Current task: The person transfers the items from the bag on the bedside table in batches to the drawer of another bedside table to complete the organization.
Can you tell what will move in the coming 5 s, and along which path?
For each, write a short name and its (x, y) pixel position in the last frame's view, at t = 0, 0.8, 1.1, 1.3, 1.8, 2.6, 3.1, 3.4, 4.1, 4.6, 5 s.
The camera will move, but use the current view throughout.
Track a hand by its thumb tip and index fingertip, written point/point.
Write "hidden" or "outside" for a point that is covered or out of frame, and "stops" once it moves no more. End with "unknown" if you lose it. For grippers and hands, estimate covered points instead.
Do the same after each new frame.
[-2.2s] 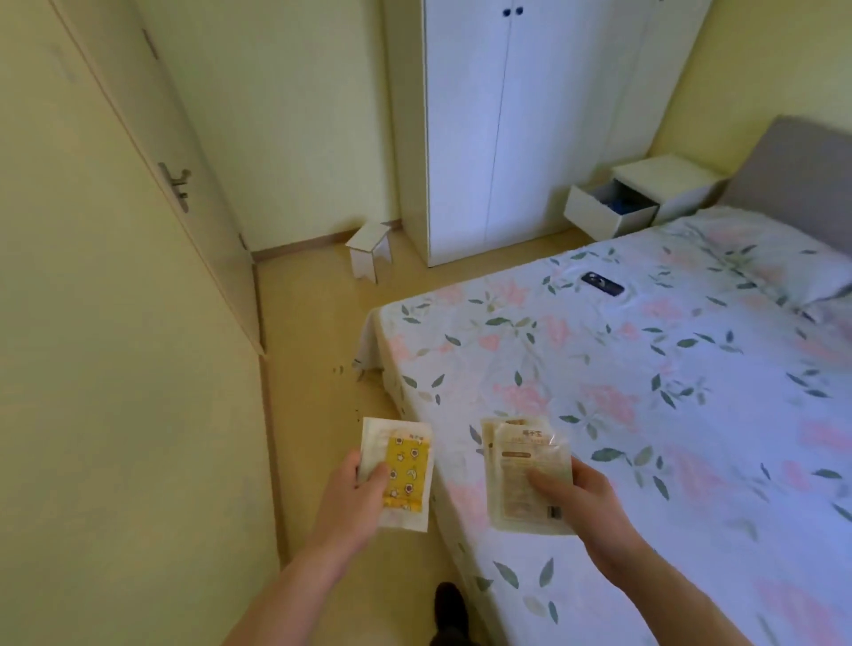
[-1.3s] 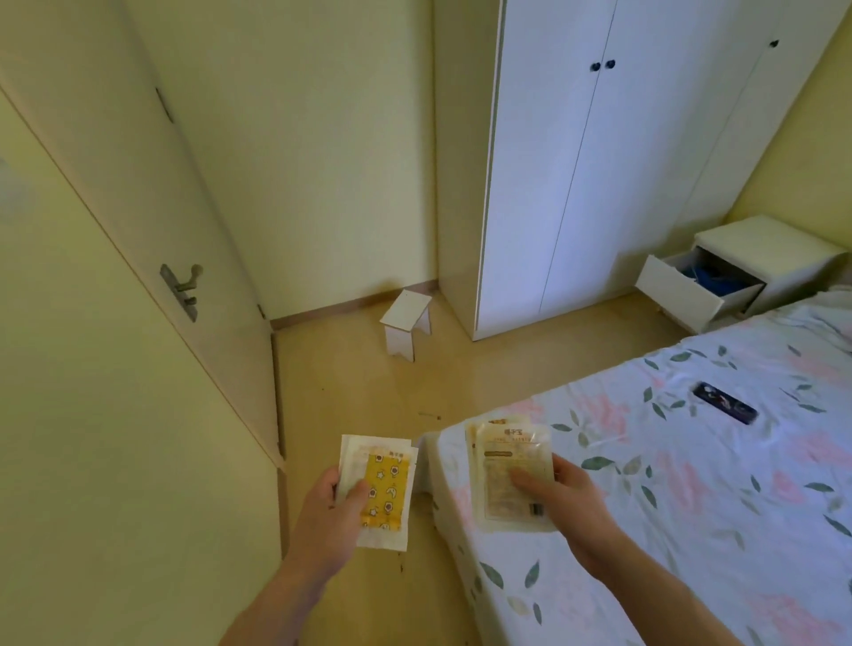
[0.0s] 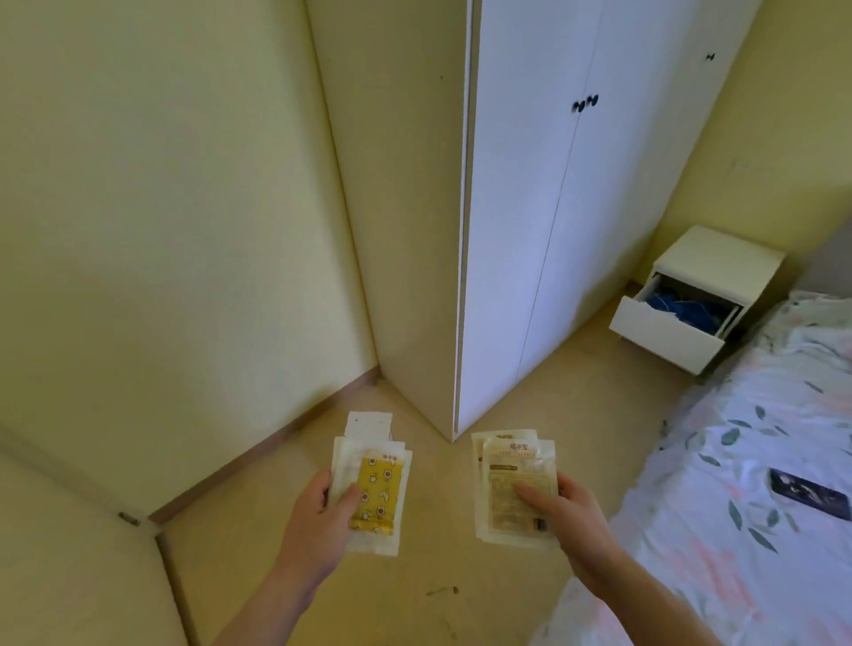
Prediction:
stack of yellow-and-white sachets: (370, 494) (547, 322) (593, 288) (612, 271) (639, 244) (675, 247) (668, 283) (656, 297) (651, 303) (657, 302) (657, 309)
stack of beige sachets: (515, 487) (641, 382) (686, 324) (698, 306) (718, 275) (740, 271) (707, 299) (681, 313) (660, 322) (664, 325) (667, 329)
left hand: (356, 491)/(367, 484) (542, 309)/(550, 312) (587, 273)/(593, 274) (607, 257)/(612, 258) (636, 232)/(635, 235) (672, 235)/(671, 240) (662, 274)/(662, 277) (651, 289)/(651, 291) (649, 301)/(644, 298) (645, 293)/(648, 297) (647, 305)/(652, 308)
right hand: (519, 493)/(513, 478) (647, 361)/(645, 356) (694, 297)/(691, 293) (705, 279)/(702, 278) (720, 247)/(720, 248) (747, 252)/(747, 253) (711, 285)/(712, 287) (684, 300)/(686, 302) (669, 315)/(669, 317) (671, 320)/(673, 321) (680, 325)/(683, 328)

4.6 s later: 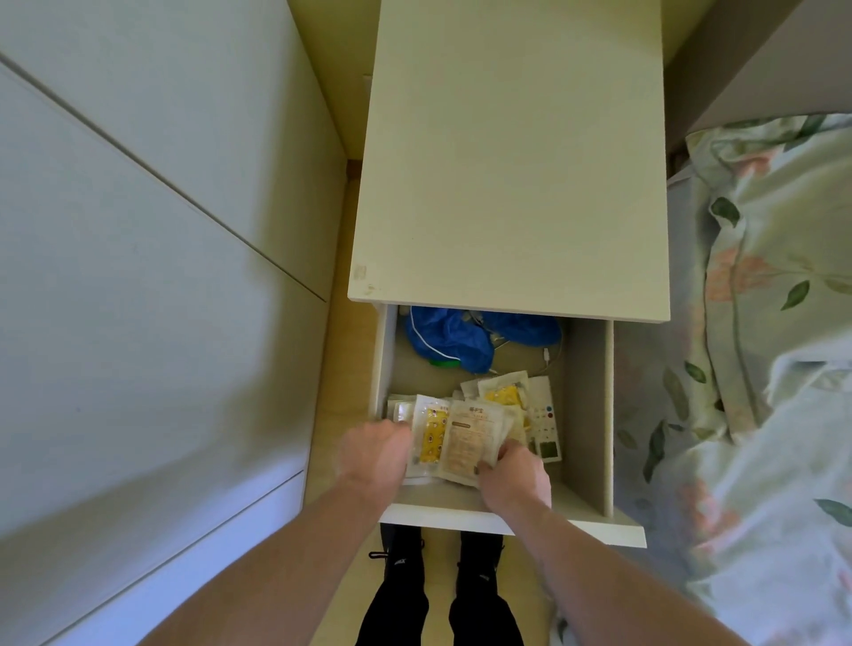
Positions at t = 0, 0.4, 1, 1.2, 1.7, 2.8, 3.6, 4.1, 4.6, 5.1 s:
stack of yellow-and-white sachets: (429, 437) (437, 429) (444, 430) (447, 433) (447, 433) hidden hidden hidden hidden hidden
stack of beige sachets: (474, 441) (481, 428) (488, 407) (508, 401) (508, 401) (508, 401) hidden hidden hidden hidden
left hand: (384, 446)/(399, 437) (409, 470)/(426, 440) (405, 467)/(439, 434) (405, 469)/(433, 442) (408, 553)/(457, 482) unknown
right hand: (486, 463)/(491, 458) (511, 457)/(518, 450) (506, 481)/(485, 427) (522, 481)/(497, 440) (594, 615)/(556, 517) unknown

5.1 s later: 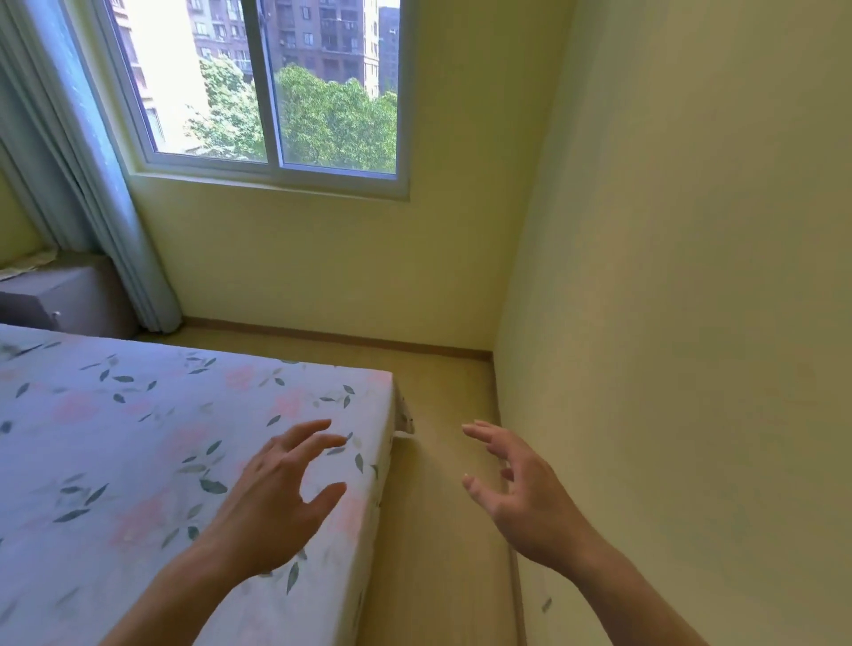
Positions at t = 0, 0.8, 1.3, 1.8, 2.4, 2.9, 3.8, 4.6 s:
left hand: (351, 478)/(353, 433) (407, 273)/(402, 258) (366, 240)/(357, 230) (383, 197)/(375, 189) (324, 194)/(314, 188) (246, 178)/(234, 173) (115, 173)/(103, 170) (21, 192)/(13, 189)
right hand: (464, 470)/(462, 419) (454, 269)/(450, 249) (414, 219)/(405, 205) (408, 194)/(402, 182) (344, 177)/(334, 168) (268, 167)/(257, 158) (138, 162)/(126, 153) (57, 181)/(47, 177)

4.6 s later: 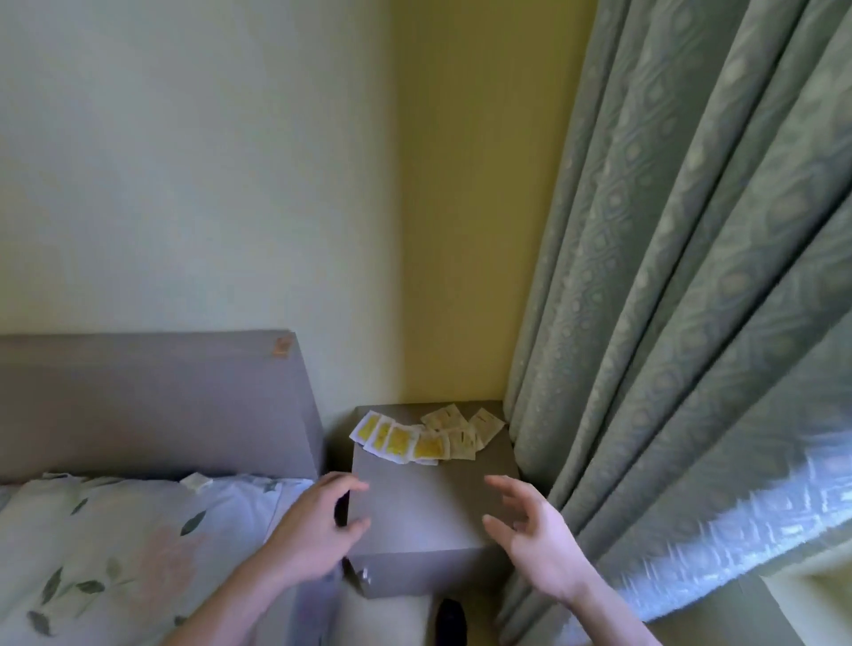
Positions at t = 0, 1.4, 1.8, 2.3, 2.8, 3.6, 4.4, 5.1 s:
loose bunch of yellow cartoon sachets: (394, 441) (396, 434) (399, 433) (389, 416) (384, 426) (371, 416) (321, 495) hidden
small bunch of yellow and beige sachets: (430, 446) (432, 445) (433, 447) (439, 440) (439, 421) (447, 400) (387, 462) outside
left hand: (365, 527)/(369, 495) (392, 446)/(388, 445) (408, 443)/(386, 437) (388, 423)/(383, 425) (381, 436)/(373, 434) (370, 429)/(363, 428) (335, 504)/(324, 514) unknown
right hand: (486, 524)/(485, 483) (438, 447)/(452, 438) (430, 453)/(456, 441) (449, 442)/(447, 437) (444, 413)/(451, 416) (457, 398)/(456, 399) (396, 448)/(394, 448) unknown

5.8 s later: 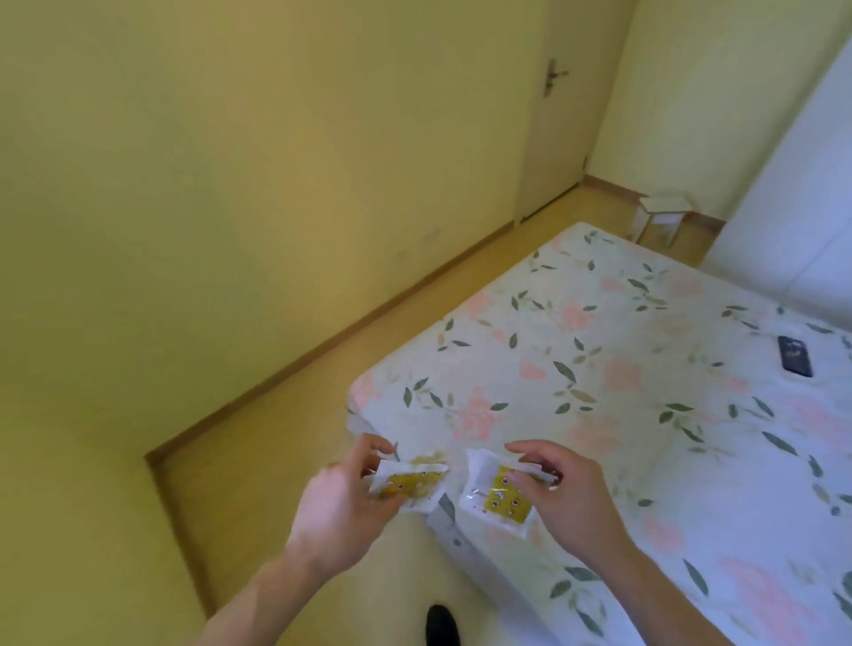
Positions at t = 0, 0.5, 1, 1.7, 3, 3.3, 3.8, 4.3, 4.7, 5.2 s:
loose bunch of yellow cartoon sachets: (410, 482) (245, 334) (241, 230) (326, 136) (531, 65) (569, 49) (634, 45) (695, 44) (753, 48) outside
small bunch of yellow and beige sachets: (503, 491) (308, 315) (281, 231) (347, 137) (543, 74) (574, 67) (636, 64) (700, 61) (742, 72) (828, 98)
left hand: (401, 494)/(388, 453) (240, 347)/(225, 322) (237, 237)/(236, 228) (322, 143)/(325, 131) (526, 70)/(530, 61) (565, 54)/(569, 47) (631, 47)/(638, 41) (692, 46)/(697, 42) (749, 51)/(751, 48) (850, 71)/outside
right hand: (505, 474)/(503, 451) (317, 311)/(309, 299) (297, 233)/(293, 227) (358, 144)/(355, 136) (552, 78)/(551, 72) (584, 68)/(582, 64) (646, 65)/(644, 62) (711, 60)/(709, 56) (753, 69)/(750, 66) (841, 93)/(838, 90)

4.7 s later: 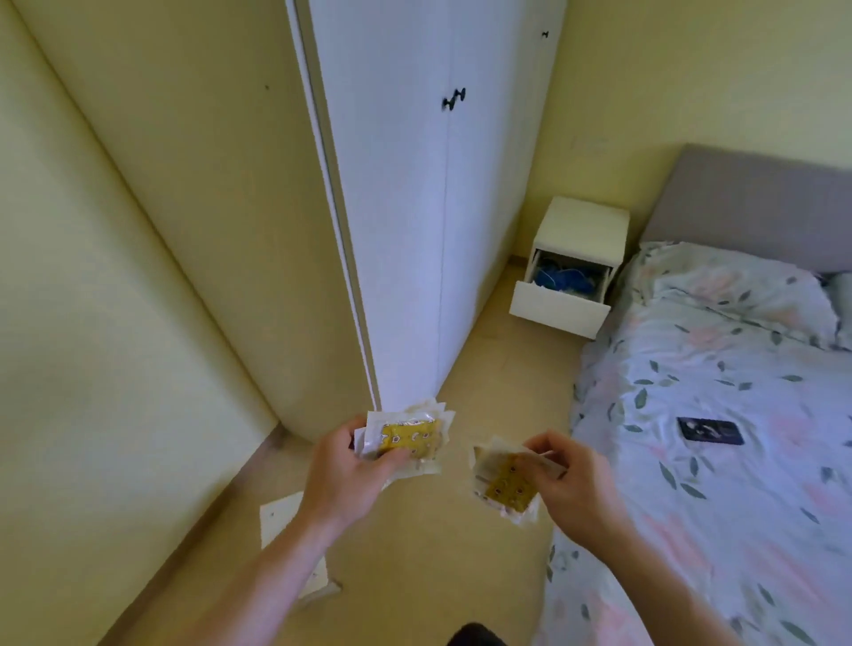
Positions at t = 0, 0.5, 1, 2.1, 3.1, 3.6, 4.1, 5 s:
loose bunch of yellow cartoon sachets: (406, 438) (519, 286) (543, 219) (561, 204) (550, 252) (555, 252) (563, 259) (548, 262)
small bunch of yellow and beige sachets: (507, 482) (589, 339) (606, 245) (605, 236) (575, 290) (584, 288) (587, 266) hidden
single yellow sachet: hidden hidden hidden hidden hidden hidden (576, 261) (580, 288)
left hand: (406, 451)/(406, 445) (519, 293)/(517, 287) (544, 218)/(541, 218) (564, 205)/(560, 204) (552, 252)/(549, 253) (557, 252)/(554, 252) (563, 252)/(564, 255) (546, 259)/(544, 261)
right hand: (519, 456)/(521, 465) (601, 324)/(601, 326) (619, 235)/(619, 233) (614, 230)/(611, 231) (582, 285)/(576, 286) (583, 292)/(576, 291) (577, 265)/(572, 267) (581, 289)/(588, 285)

